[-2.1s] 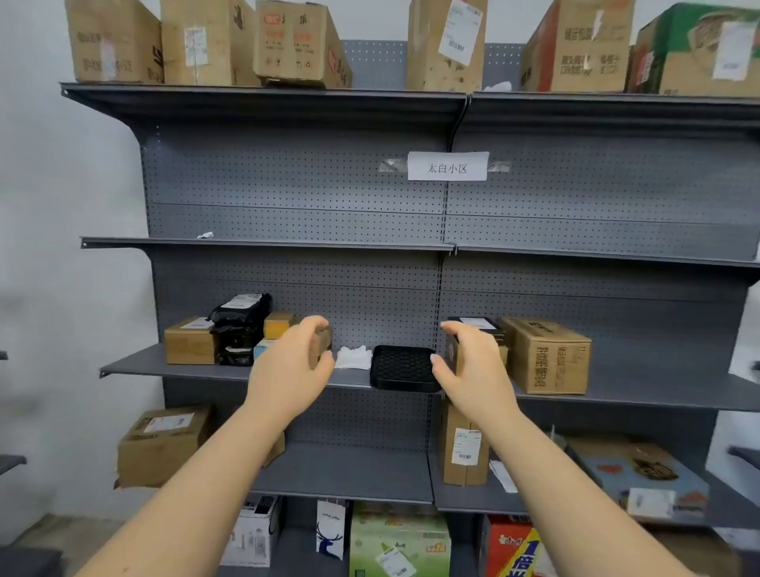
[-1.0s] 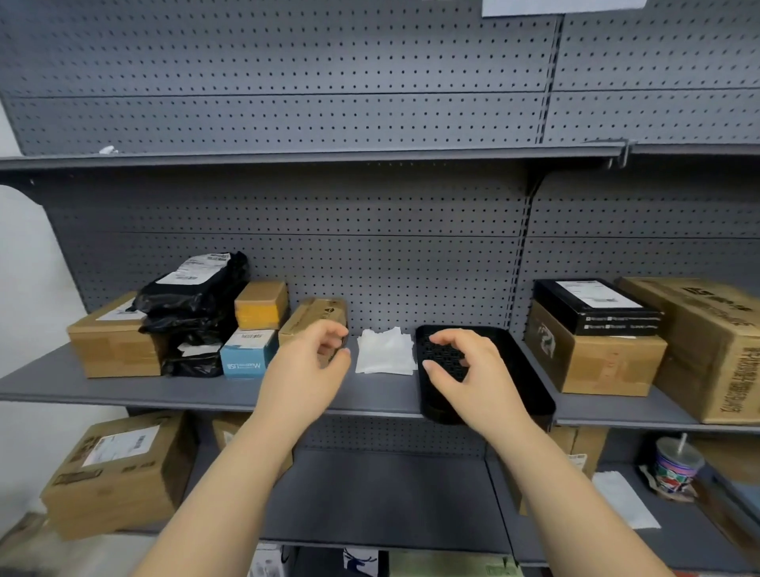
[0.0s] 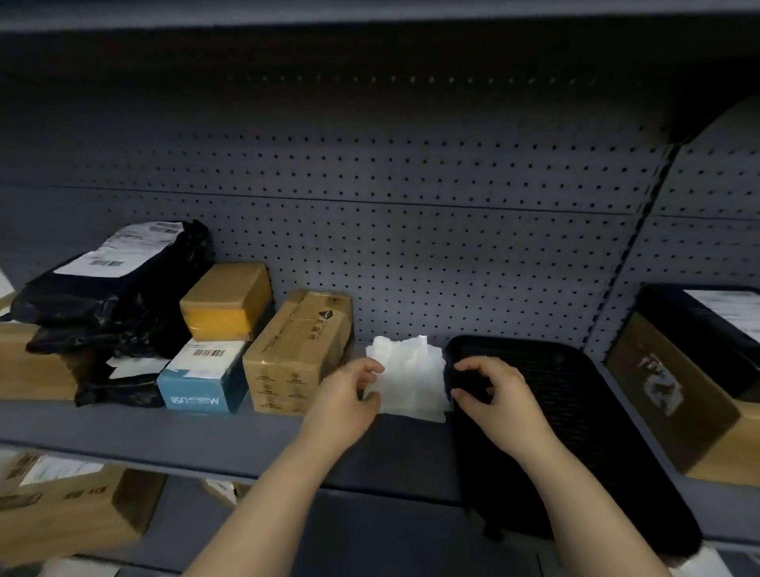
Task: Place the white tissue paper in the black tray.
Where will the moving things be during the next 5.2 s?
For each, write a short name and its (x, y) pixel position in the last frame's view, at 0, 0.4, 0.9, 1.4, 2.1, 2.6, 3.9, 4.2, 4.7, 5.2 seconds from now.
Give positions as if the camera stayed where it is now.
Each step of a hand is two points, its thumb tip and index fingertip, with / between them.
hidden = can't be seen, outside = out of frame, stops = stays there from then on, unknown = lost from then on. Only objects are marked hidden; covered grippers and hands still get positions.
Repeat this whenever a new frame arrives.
white tissue paper: (408, 377) (408, 377) (419, 369) (504, 353) (591, 471) (574, 475) (552, 475) (557, 468) (534, 396) (519, 378)
left hand: (375, 394)/(384, 367) (386, 403)/(386, 381) (395, 352)/(398, 356) (478, 377)/(480, 337) (501, 483)/(541, 468) (561, 527)/(522, 484) (503, 428)/(501, 429) (482, 402)/(487, 389) (450, 346)/(466, 341) (450, 340)/(463, 333)
right hand: (454, 396)/(453, 368) (453, 385)/(452, 363) (442, 381)/(444, 345) (513, 344)/(520, 346) (660, 533)/(646, 530) (651, 527)/(627, 512) (610, 445)/(609, 409) (623, 440)/(643, 436) (617, 354)/(622, 360) (584, 337)/(586, 344)

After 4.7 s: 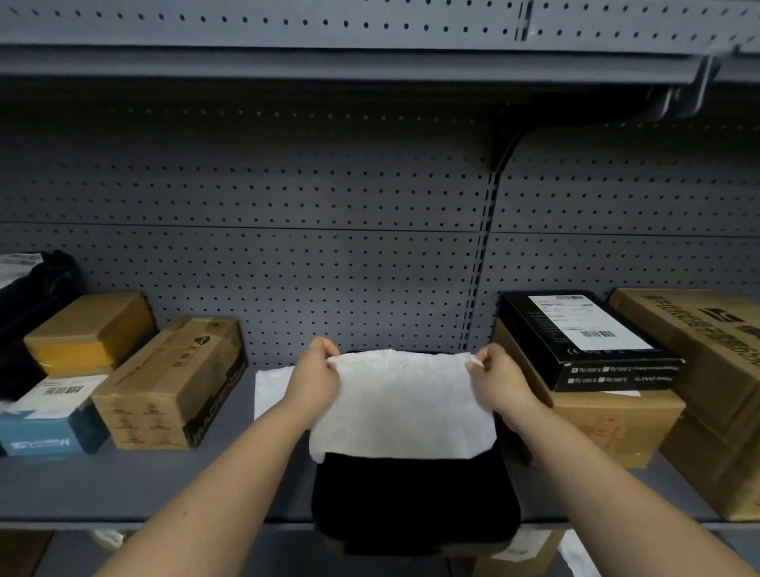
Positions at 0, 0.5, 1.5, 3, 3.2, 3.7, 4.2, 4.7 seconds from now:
white tissue paper: (401, 404) (402, 380) (402, 383) (400, 390) stops
left hand: (320, 363)/(336, 358) (336, 358)/(352, 349) (343, 365)/(358, 343) (335, 416)/(316, 402) (336, 412)/(323, 407) (340, 410)/(330, 414) (337, 405)/(335, 413) (351, 384)/(333, 388)
right hand: (469, 359)/(473, 364) (455, 345)/(456, 351) (452, 363)/(448, 343) (468, 418)/(486, 409) (471, 414)/(484, 412) (473, 410)/(478, 408) (470, 409)/(466, 395) (467, 380)/(459, 372)

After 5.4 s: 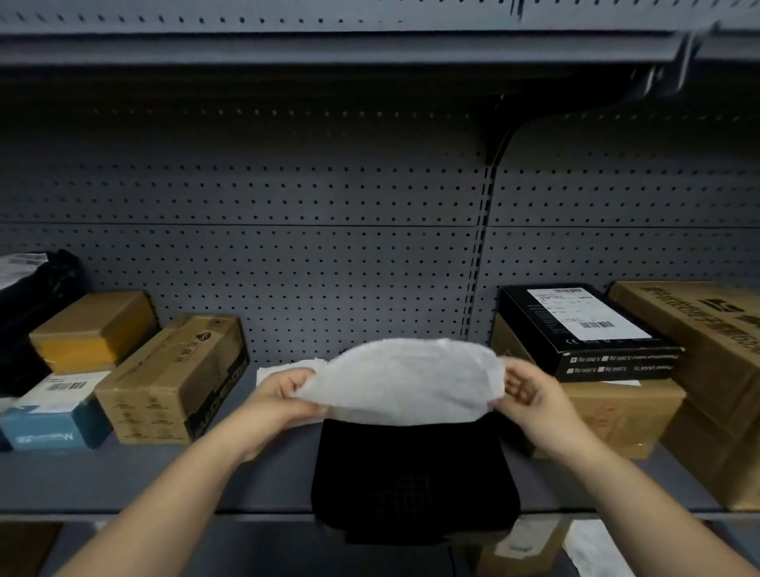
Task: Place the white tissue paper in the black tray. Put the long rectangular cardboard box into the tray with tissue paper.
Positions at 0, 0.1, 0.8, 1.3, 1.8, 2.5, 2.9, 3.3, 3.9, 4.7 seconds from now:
white tissue paper: (404, 382) (404, 411) (408, 454) (410, 436) (414, 437) (413, 426) stops
left hand: (333, 417)/(331, 400) (321, 455)/(321, 445) (397, 468)/(387, 409) (404, 451)/(389, 396) (408, 452)/(390, 397) (405, 432)/(393, 382) (355, 415)/(342, 364) (250, 417)/(231, 367) (149, 363)/(142, 331) (172, 355)/(162, 325)
right hand: (489, 405)/(477, 374) (501, 435)/(485, 433) (430, 460)/(423, 413) (425, 456)/(424, 408) (429, 456)/(428, 406) (430, 441)/(427, 392) (402, 407)/(398, 361) (337, 391)/(338, 346) (183, 361)/(198, 333) (154, 369)/(187, 339)

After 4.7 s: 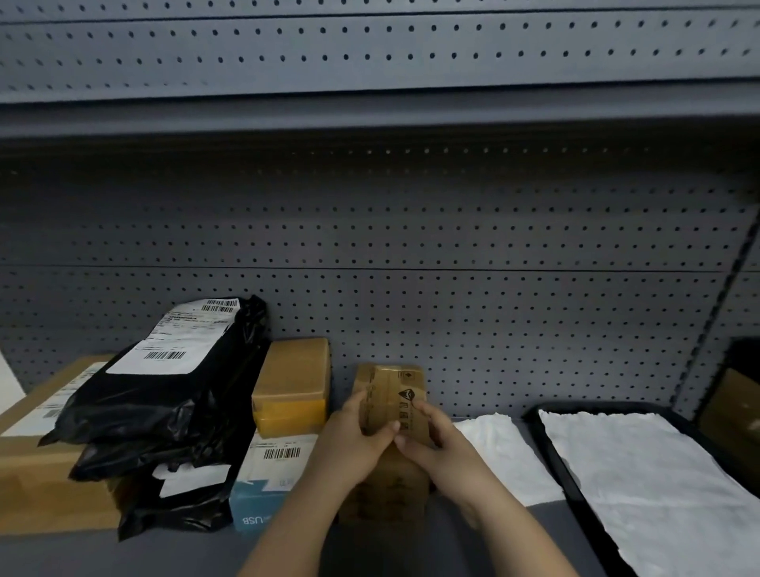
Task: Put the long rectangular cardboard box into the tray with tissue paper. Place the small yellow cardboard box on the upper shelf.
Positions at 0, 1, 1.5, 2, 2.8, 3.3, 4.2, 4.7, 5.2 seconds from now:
long brown cardboard box: (387, 438) (599, 481) (699, 517) (675, 511) (655, 466) (656, 481) (662, 452) stops
small yellow cardboard box: (292, 385) (292, 385) (292, 385) (292, 385) (292, 385) (292, 385) (292, 385) (297, 379) (311, 393)
left hand: (400, 419)/(365, 379) outside/(631, 490) outside outside outside/(747, 445) outside/(706, 440) (289, 433)/(263, 380) (310, 430)/(273, 362) (314, 458)/(291, 381)
right hand: (395, 438)/(409, 399) outside outside outside outside/(745, 440) outside/(751, 444) (323, 435)/(344, 380) (273, 424)/(309, 354) (284, 445)/(325, 366)

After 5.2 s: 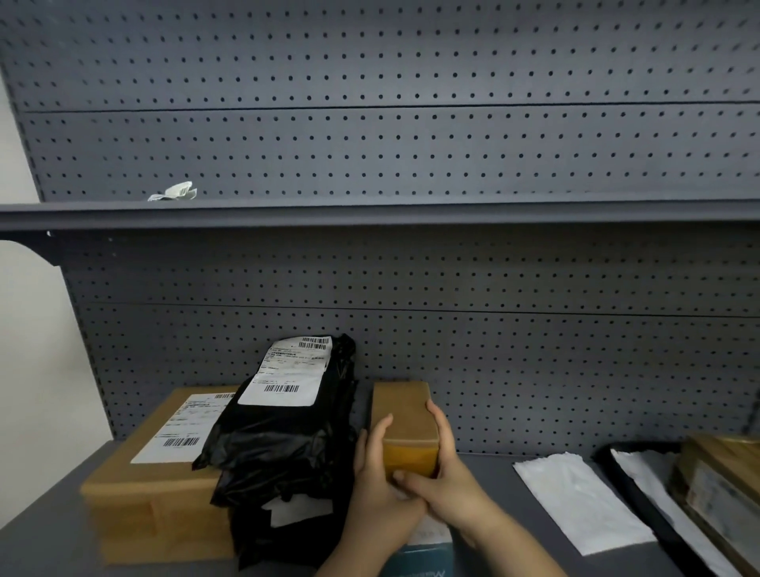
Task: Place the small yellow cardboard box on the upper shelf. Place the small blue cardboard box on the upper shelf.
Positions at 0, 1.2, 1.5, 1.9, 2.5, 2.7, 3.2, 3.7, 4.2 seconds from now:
small yellow cardboard box: (404, 428) (577, 452) outside outside (579, 141) (637, 120) (626, 125) stops
small blue cardboard box: (425, 547) (425, 547) (425, 547) (425, 547) (425, 547) (425, 547) (425, 547) (452, 529) (504, 544)
left hand: (428, 491)/(401, 416) outside unknown
right hand: (396, 478)/(424, 402) outside unknown

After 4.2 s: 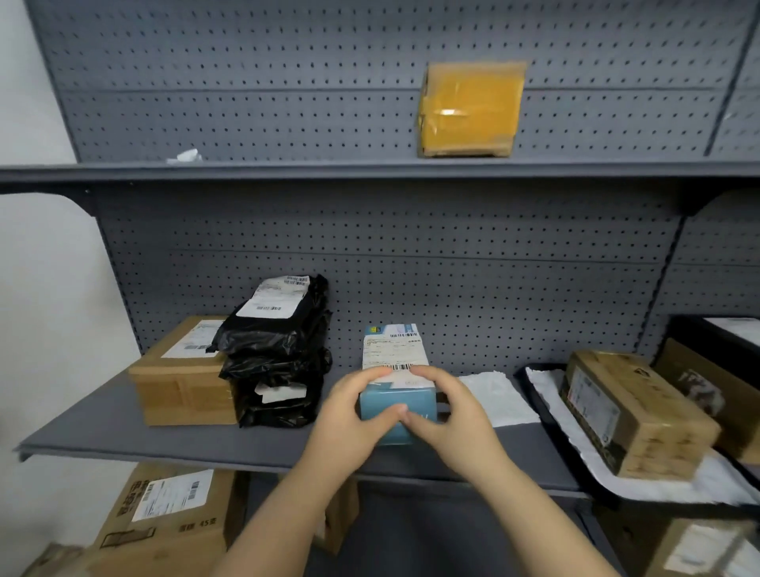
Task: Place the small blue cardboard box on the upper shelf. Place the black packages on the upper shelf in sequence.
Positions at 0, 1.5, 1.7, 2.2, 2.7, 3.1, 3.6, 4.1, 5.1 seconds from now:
small blue cardboard box: (398, 383) (648, 104) (598, 122) (589, 124) stops
black plastic packages with white label: (273, 319) (273, 319) (273, 319) (273, 319) (273, 319) (267, 314) (270, 312) (251, 289) outside
left hand: (403, 407)/(391, 369) outside (674, 61)/(634, 31) (626, 139)/(602, 51) (255, 335)/(230, 289) (260, 345)/(243, 302) (270, 335)/(259, 299) (255, 331)/(235, 278) outside
right hand: (400, 414)/(409, 369) (752, 41)/outside (682, 66)/(696, 14) (682, 159)/(730, 70) (332, 358)/(343, 317) (275, 352)/(297, 311) (268, 345)/(281, 307) (250, 340)/(264, 285) outside

